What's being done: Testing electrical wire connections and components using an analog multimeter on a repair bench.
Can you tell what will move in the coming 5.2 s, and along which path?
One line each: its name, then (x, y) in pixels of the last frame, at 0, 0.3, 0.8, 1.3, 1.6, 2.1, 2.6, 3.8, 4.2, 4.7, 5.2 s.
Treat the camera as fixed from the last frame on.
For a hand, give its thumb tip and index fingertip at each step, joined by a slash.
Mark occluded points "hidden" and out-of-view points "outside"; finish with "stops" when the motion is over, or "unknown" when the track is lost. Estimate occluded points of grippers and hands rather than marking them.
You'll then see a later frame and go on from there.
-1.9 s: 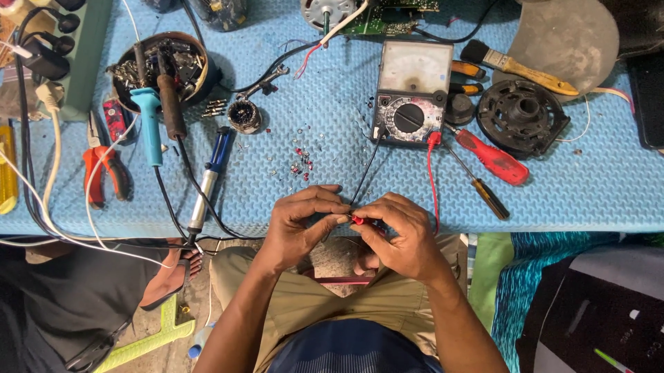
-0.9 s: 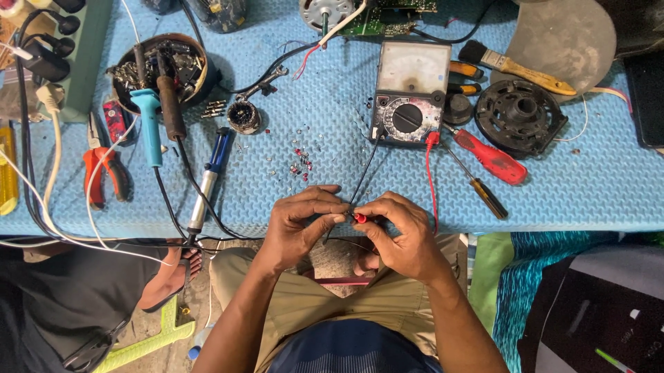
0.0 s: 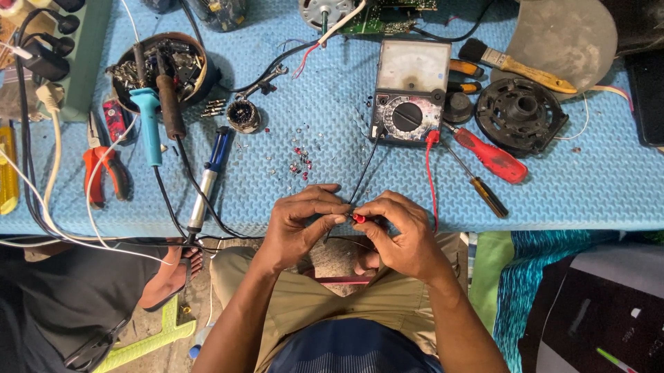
red multimeter test probe: (359, 219) (359, 219) (360, 219) (361, 219) (361, 221) (362, 221) (364, 222) (371, 221) (367, 221) (374, 223) (372, 225)

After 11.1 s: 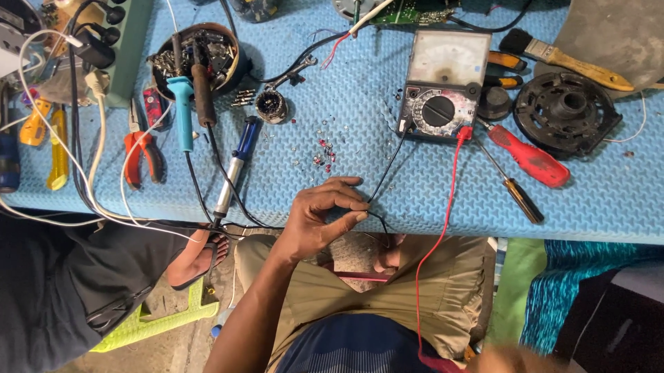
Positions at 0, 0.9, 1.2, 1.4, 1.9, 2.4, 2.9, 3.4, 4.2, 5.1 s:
red multimeter test probe: (448, 366) (382, 214) stops
right hand: (464, 338)/(494, 356) (379, 214)/(381, 208) (379, 213)/(380, 208) stops

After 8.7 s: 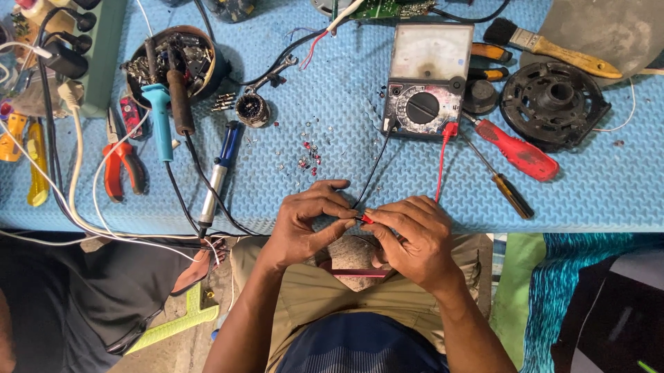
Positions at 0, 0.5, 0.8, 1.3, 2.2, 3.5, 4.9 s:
red multimeter test probe: (368, 220) (367, 219) (363, 225) (368, 224) (370, 194) (361, 207) (365, 205)
right hand: (366, 219)/(362, 212) (363, 221)/(363, 215) (359, 226)/(361, 221) (361, 225)/(364, 221) (371, 197)/(366, 193) (360, 207)/(353, 202) (365, 205)/(359, 198)

